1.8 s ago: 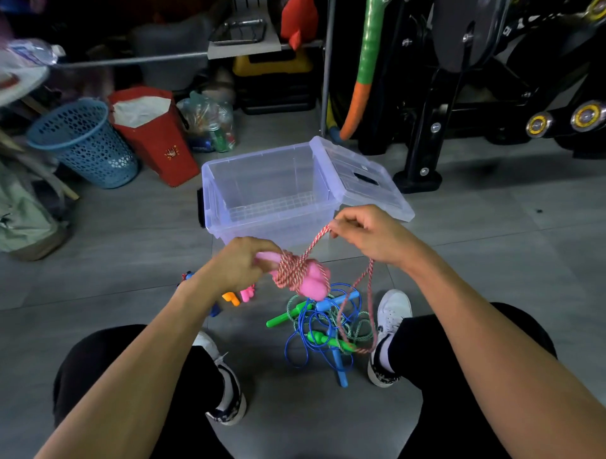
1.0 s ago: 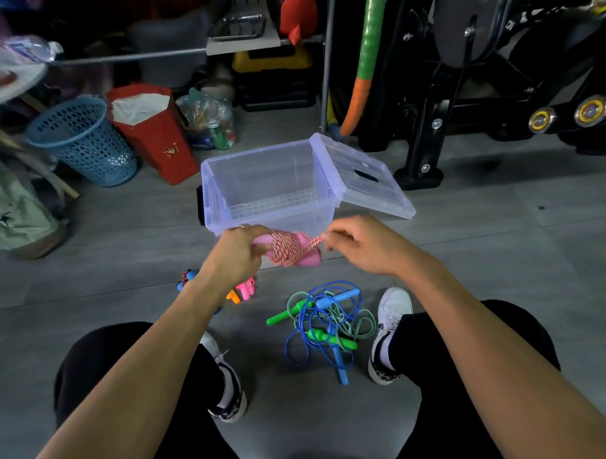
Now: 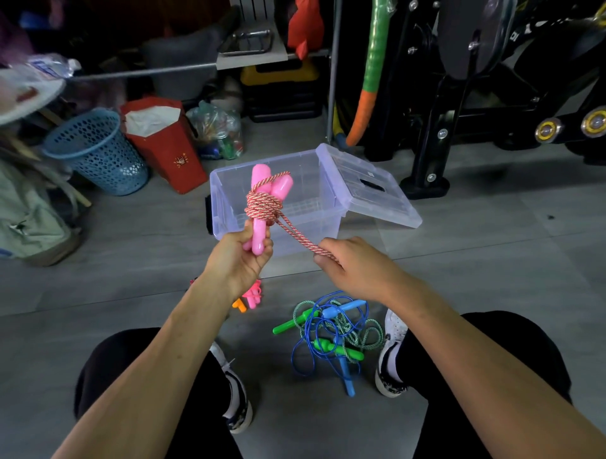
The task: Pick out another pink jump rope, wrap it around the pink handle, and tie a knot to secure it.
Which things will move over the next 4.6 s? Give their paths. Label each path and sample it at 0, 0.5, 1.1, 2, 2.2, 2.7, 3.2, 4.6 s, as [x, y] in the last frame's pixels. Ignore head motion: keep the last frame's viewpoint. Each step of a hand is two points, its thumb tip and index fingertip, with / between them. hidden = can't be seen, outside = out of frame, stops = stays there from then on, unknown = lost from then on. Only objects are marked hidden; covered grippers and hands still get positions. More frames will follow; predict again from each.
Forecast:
pink jump rope with red-white cord: [264, 205] [299, 214] [302, 219] [292, 214] [289, 216] [320, 214] [322, 210] [311, 213]
left hand: [256, 225]/[268, 223] [285, 236]/[299, 232] [289, 240]/[303, 237] [279, 232]/[290, 231] [273, 228]/[280, 239] [312, 231]/[300, 223] [311, 226]/[304, 217] [294, 232]/[295, 218]
right hand: [314, 255]/[327, 262] [347, 204]/[343, 212] [336, 205]/[337, 203] [328, 213]/[324, 214] [321, 216]/[312, 210] [346, 195]/[351, 193] [352, 204]/[348, 217] [327, 216]/[323, 221]

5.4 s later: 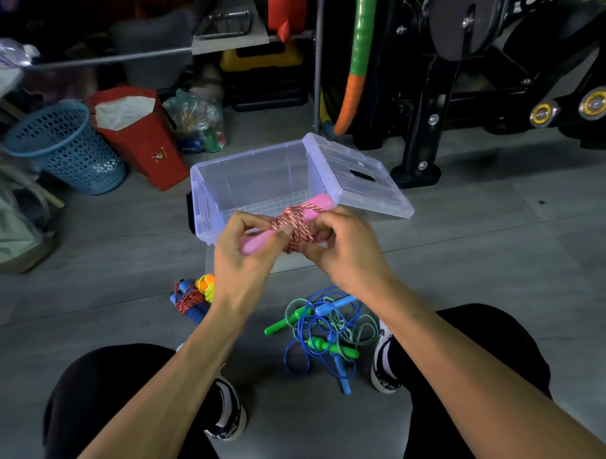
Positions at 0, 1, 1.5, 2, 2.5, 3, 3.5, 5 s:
left hand: [285, 229]/[271, 230] [285, 243]/[295, 206] [274, 242]/[278, 209] [280, 244]/[281, 220] [288, 238]/[288, 216] [280, 232]/[283, 216] [285, 236]/[287, 220] [282, 231]/[268, 202]
right hand: [297, 247]/[308, 237] [311, 209]/[311, 209] [290, 234]/[289, 225] [296, 234]/[293, 219] [312, 230]/[296, 224] [293, 231]/[298, 220] [299, 247]/[297, 232] [311, 198]/[312, 205]

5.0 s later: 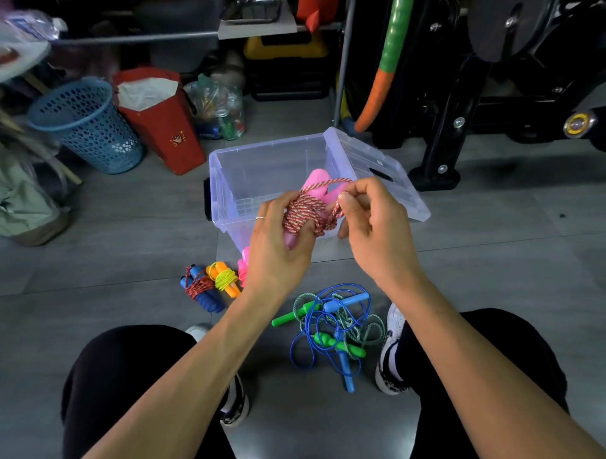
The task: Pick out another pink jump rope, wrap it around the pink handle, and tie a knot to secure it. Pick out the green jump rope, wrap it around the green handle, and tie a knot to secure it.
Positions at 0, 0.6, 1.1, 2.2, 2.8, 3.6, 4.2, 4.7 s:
pink jump rope with red-white cord: [309, 211] [292, 228] [191, 295] [167, 304] stops
green jump rope: [327, 326] [327, 326] [327, 326] [327, 326] [319, 327] [312, 234] [278, 232] [288, 228]
light blue jump rope: [334, 331] [334, 331] [334, 331] [334, 331] [334, 331] [345, 342] [347, 347] [350, 356]
left hand: [308, 224]/[297, 193] [280, 230]/[276, 221] [199, 301]/[196, 316] [258, 312]/[263, 308] [300, 320]/[294, 315] [277, 244]/[266, 252] [278, 220]/[276, 222] [257, 222]/[246, 236]
right hand: [343, 193]/[344, 199] [310, 221]/[313, 219] [231, 290]/[235, 287] [317, 320]/[316, 315] [354, 316]/[356, 314] [330, 261]/[331, 273] [297, 245]/[312, 260] [332, 206]/[341, 223]

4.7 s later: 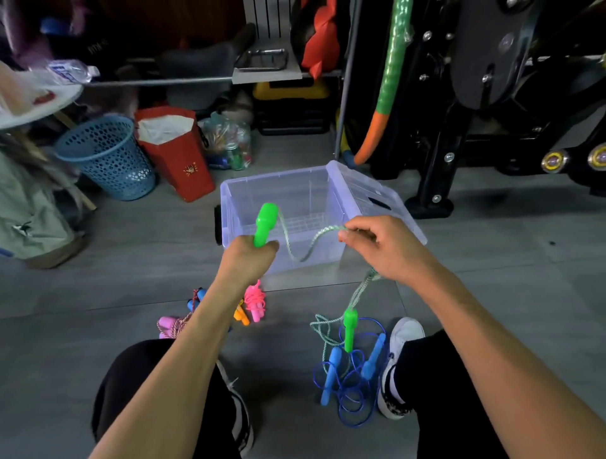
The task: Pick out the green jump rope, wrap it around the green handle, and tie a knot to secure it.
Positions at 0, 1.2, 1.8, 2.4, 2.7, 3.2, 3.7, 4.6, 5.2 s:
green jump rope: [298, 251] [298, 245] [313, 250] [301, 253] [295, 258] [304, 259] [297, 256] [314, 256] [304, 256]
left hand: [270, 246]/[261, 257] [299, 233]/[282, 237] [304, 235]/[303, 243] [279, 244]/[281, 241] [263, 244]/[264, 243] [294, 238]/[295, 238] [286, 234]/[285, 240] [299, 248]/[305, 249] [270, 242]/[270, 237]
right hand: [339, 232]/[346, 246] [338, 278]/[330, 277] [335, 252]/[327, 259] [347, 226]/[359, 244] [354, 227]/[367, 258] [320, 273]/[317, 254] [314, 264]/[316, 261] [363, 247]/[364, 247] [346, 260]/[355, 283]

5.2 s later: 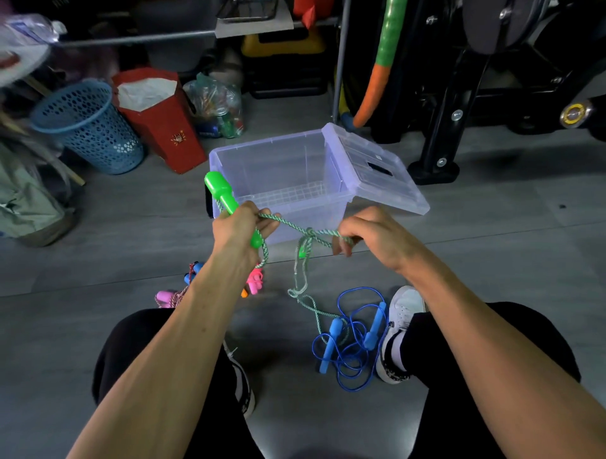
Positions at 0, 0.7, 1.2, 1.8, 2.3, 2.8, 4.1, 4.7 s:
green jump rope: [289, 227] [285, 230] [287, 246] [284, 218] [319, 227] [310, 231] [314, 226] [294, 215]
left hand: [256, 213]/[256, 208] [279, 202]/[278, 202] [258, 226]/[250, 242] [269, 205]/[269, 214] [325, 234]/[325, 246] [305, 224]/[301, 237] [323, 225]/[324, 243] [290, 206]/[284, 217]
right hand: [337, 230]/[348, 255] [311, 250]/[308, 224] [332, 230]/[331, 243] [337, 243]/[348, 250] [328, 234]/[330, 249] [339, 229]/[339, 244] [330, 236]/[338, 248] [344, 237]/[327, 230]

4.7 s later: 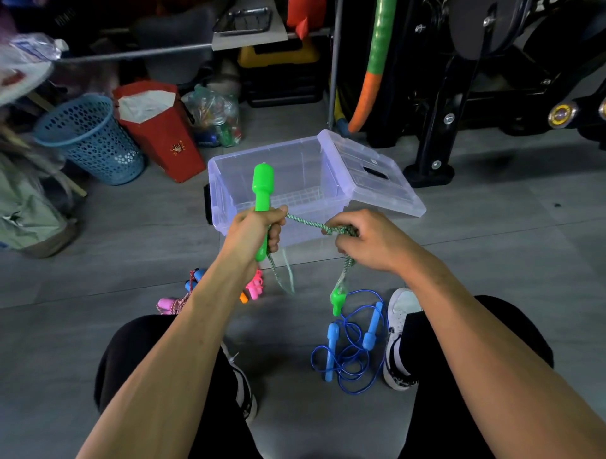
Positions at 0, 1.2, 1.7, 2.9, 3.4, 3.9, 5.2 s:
green jump rope: [289, 220] [287, 219] [278, 216] [282, 200] [274, 234] [297, 227] [305, 222]
left hand: [286, 211]/[280, 221] [276, 215]/[280, 209] [274, 220]/[270, 209] [257, 199]/[257, 215] [270, 227]/[268, 221] [296, 224]/[292, 237] [323, 220]/[317, 239]
right hand: [338, 239]/[322, 233] [336, 224]/[321, 220] [321, 217]/[327, 221] [317, 217]/[313, 233] [307, 241]/[312, 259] [325, 230]/[328, 248] [332, 224]/[335, 244]

